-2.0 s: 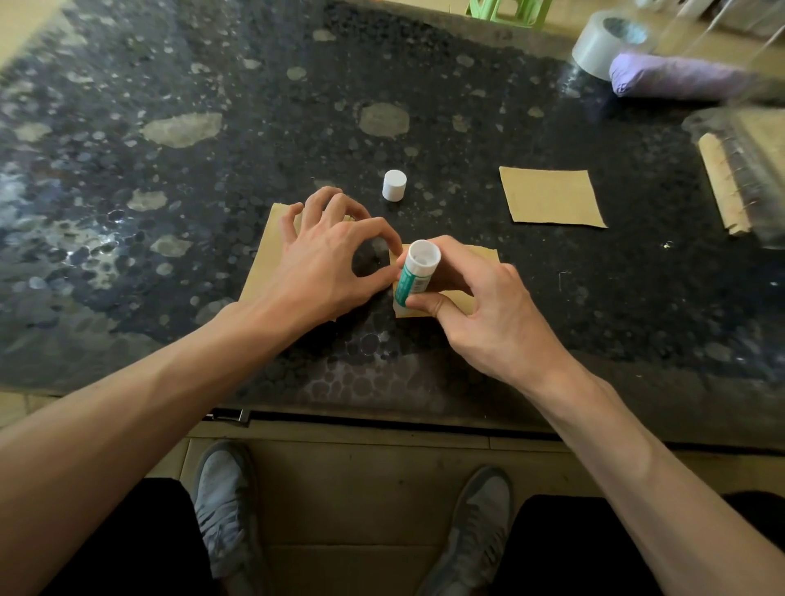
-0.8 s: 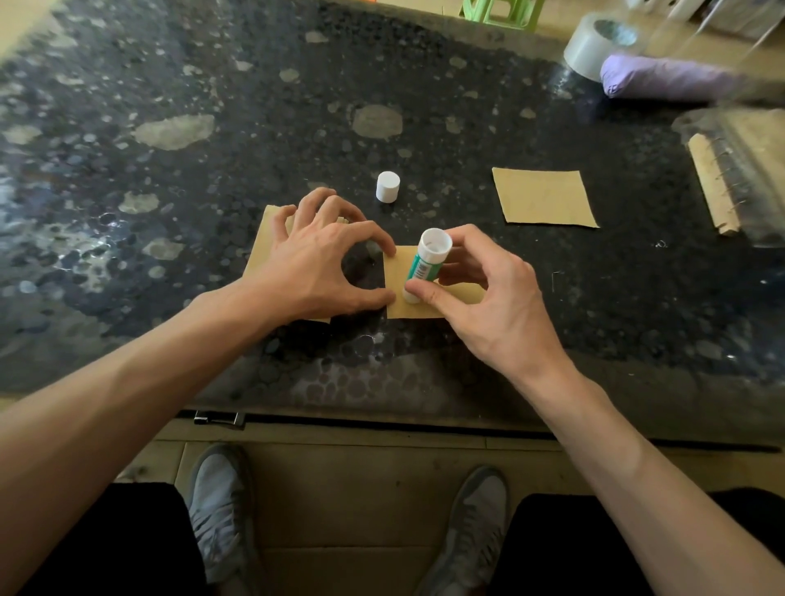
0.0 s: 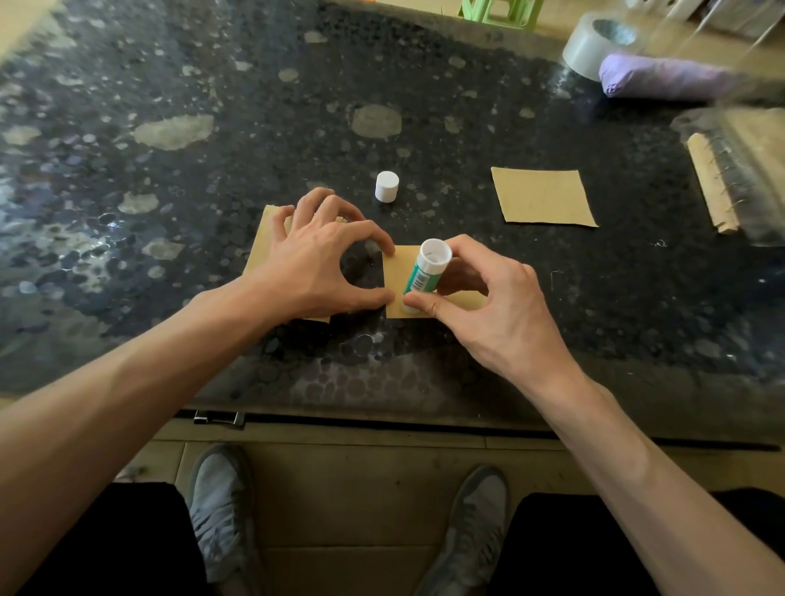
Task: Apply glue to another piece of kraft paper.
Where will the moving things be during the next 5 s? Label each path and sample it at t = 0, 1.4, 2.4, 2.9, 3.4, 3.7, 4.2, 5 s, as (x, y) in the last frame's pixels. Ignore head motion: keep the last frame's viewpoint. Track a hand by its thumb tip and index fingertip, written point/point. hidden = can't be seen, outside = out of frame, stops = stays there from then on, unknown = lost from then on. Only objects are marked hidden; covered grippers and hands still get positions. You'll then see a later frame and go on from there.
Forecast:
green and white glue stick: (424, 275) (433, 267) (437, 266) (452, 266) (460, 269) (465, 270) (472, 270) (485, 272)
right hand: (405, 297)/(423, 262) (410, 283)/(429, 247) (423, 282)/(440, 255) (434, 283)/(452, 256) (443, 285)/(460, 259) (447, 286)/(467, 260) (454, 286)/(473, 260) (469, 289)/(487, 262)

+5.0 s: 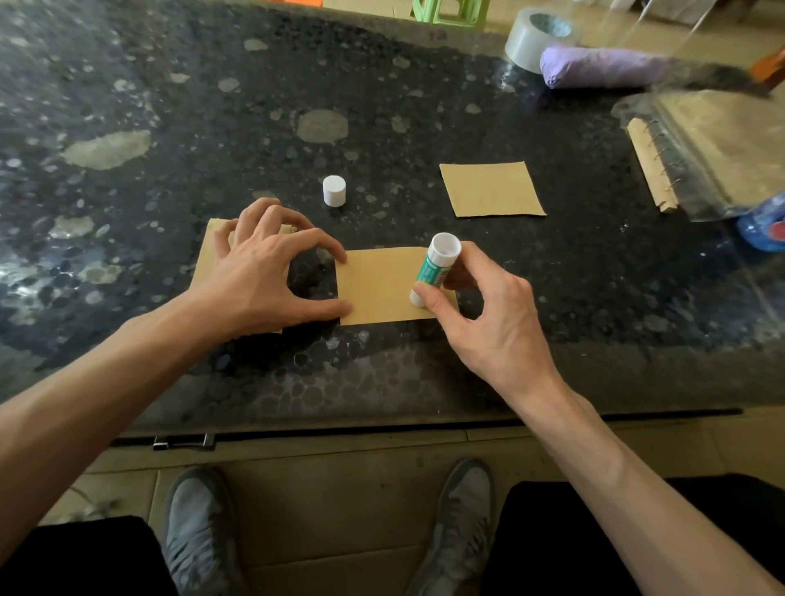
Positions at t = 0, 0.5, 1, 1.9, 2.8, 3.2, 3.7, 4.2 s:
green and white glue stick: (433, 269) (443, 271) (456, 270) (512, 252) (387, 265) (394, 272) (392, 275) (394, 284)
right hand: (418, 287)/(434, 258) (429, 287)/(444, 261) (441, 289)/(455, 260) (503, 254)/(509, 237) (367, 282)/(385, 244) (388, 289)/(381, 261) (376, 297)/(388, 268) (377, 304)/(387, 262)

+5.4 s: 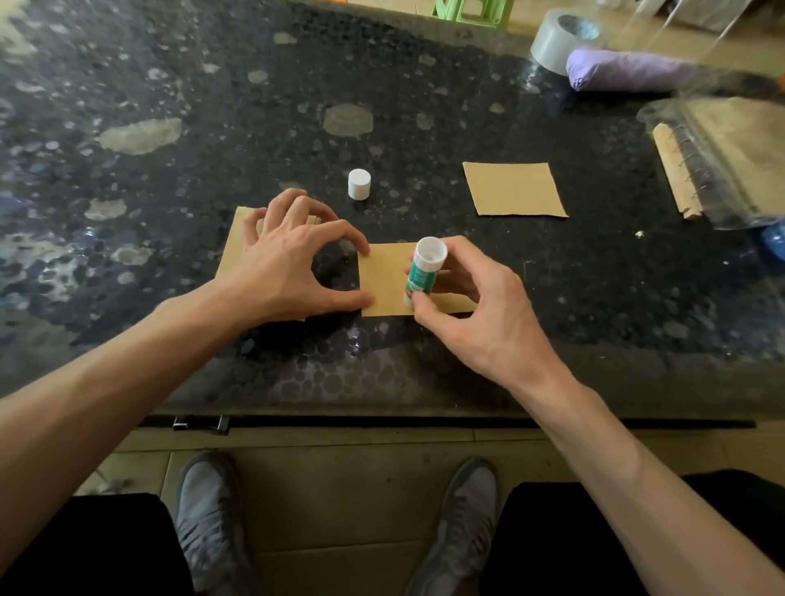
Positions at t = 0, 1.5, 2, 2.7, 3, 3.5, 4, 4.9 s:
green and white glue stick: (423, 273) (448, 278) (462, 279) (480, 279) (486, 279) (495, 277) (533, 262) (413, 263)
right hand: (409, 294)/(418, 260) (434, 293)/(449, 271) (446, 292)/(462, 275) (465, 292)/(482, 274) (472, 292)/(488, 273) (481, 288)/(496, 270) (532, 257)/(534, 247) (402, 278)/(408, 247)

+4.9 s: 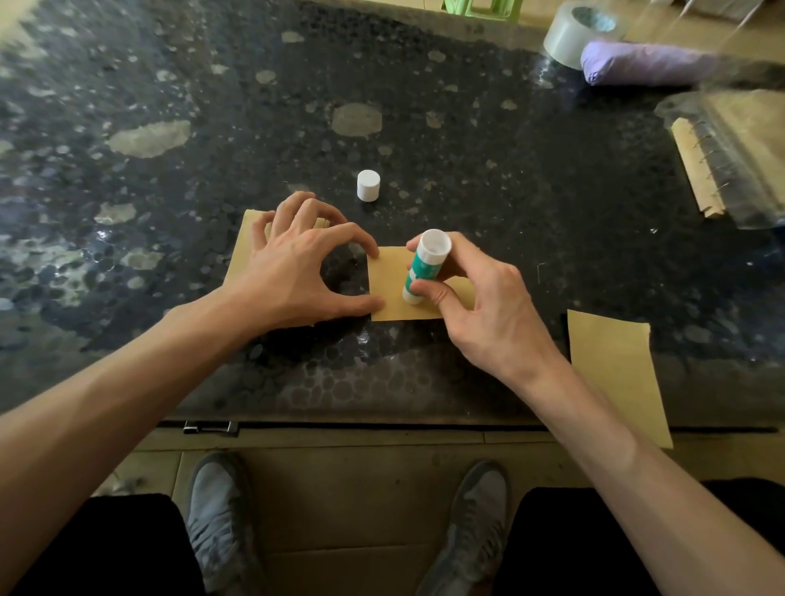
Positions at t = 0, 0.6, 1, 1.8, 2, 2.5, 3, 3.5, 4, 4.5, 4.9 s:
green and white glue stick: (424, 267) (441, 268) (456, 272) (481, 269) (487, 268) (495, 266) (503, 265) (525, 226) (406, 248) (398, 241) (410, 244)
right hand: (413, 282)/(419, 250) (425, 282)/(442, 261) (449, 290)/(455, 266) (466, 284)/(483, 269) (470, 283)/(489, 269) (480, 280)/(497, 267) (488, 278)/(504, 263) (510, 232)/(518, 213) (390, 265)/(403, 232) (378, 253)/(399, 228) (394, 260)/(411, 241)

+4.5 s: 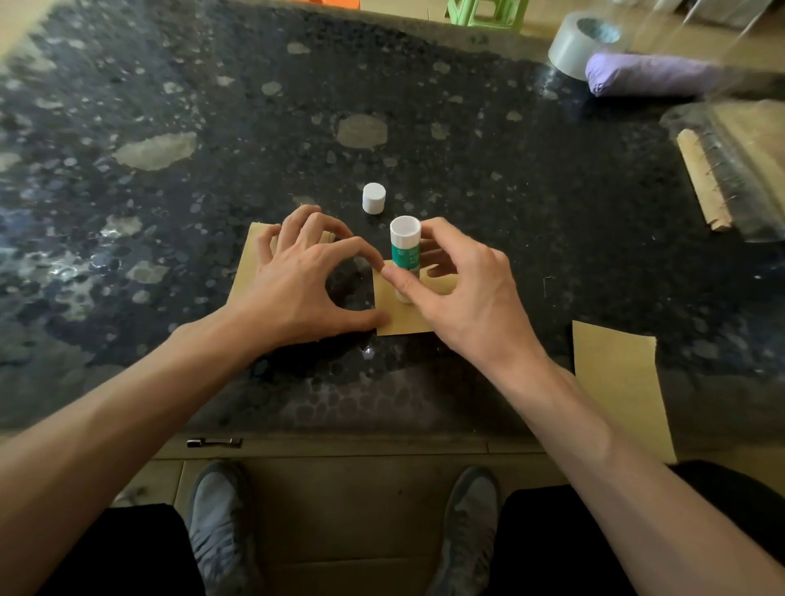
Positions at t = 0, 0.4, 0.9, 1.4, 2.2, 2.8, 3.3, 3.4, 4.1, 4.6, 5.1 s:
green and white glue stick: (405, 257) (416, 260) (429, 268) (440, 267) (472, 271) (492, 273) (503, 271) (505, 270) (431, 233) (402, 240) (414, 236)
right hand: (384, 269)/(405, 244) (400, 276)/(417, 256) (419, 286)/(425, 258) (426, 280)/(448, 266) (458, 286)/(474, 269) (476, 287)/(493, 270) (489, 286)/(505, 265) (490, 285)/(506, 265) (412, 237)/(427, 212) (383, 250)/(398, 222) (402, 247)/(409, 225)

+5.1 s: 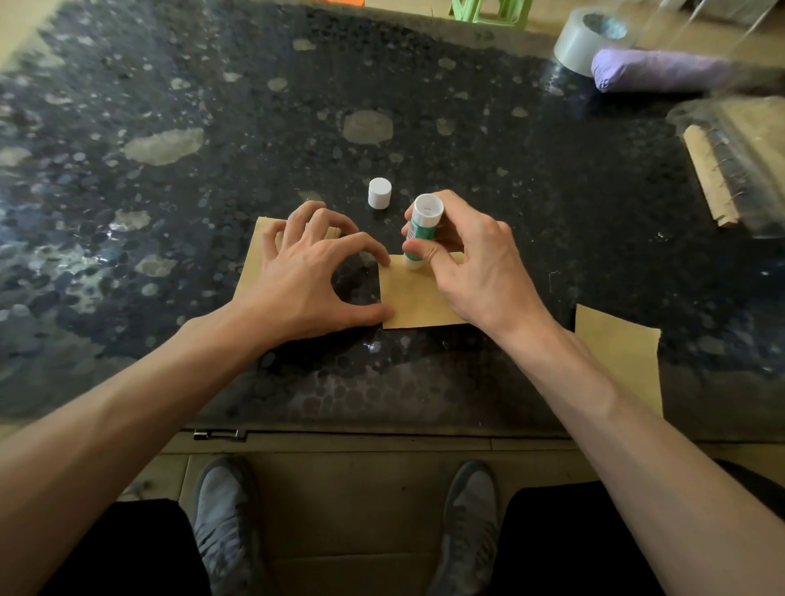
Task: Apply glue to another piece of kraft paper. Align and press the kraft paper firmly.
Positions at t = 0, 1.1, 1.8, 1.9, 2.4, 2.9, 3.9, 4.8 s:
green and white glue stick: (421, 230) (507, 233) (489, 176) (470, 172) (438, 161) (434, 167) stops
left hand: (393, 311)/(386, 258) (395, 312)/(387, 261) (395, 310)/(388, 261) (397, 310)/(388, 261) (398, 311)/(389, 257) (397, 309)/(391, 258) (396, 314)/(391, 259) (271, 187)/(269, 243)
right hand: (409, 241)/(415, 219) (491, 238)/(502, 220) (484, 191)/(499, 178) (465, 188)/(473, 173) (420, 183)/(437, 166) (417, 191)/(434, 173) (428, 251)/(428, 232) (297, 324)/(310, 275)

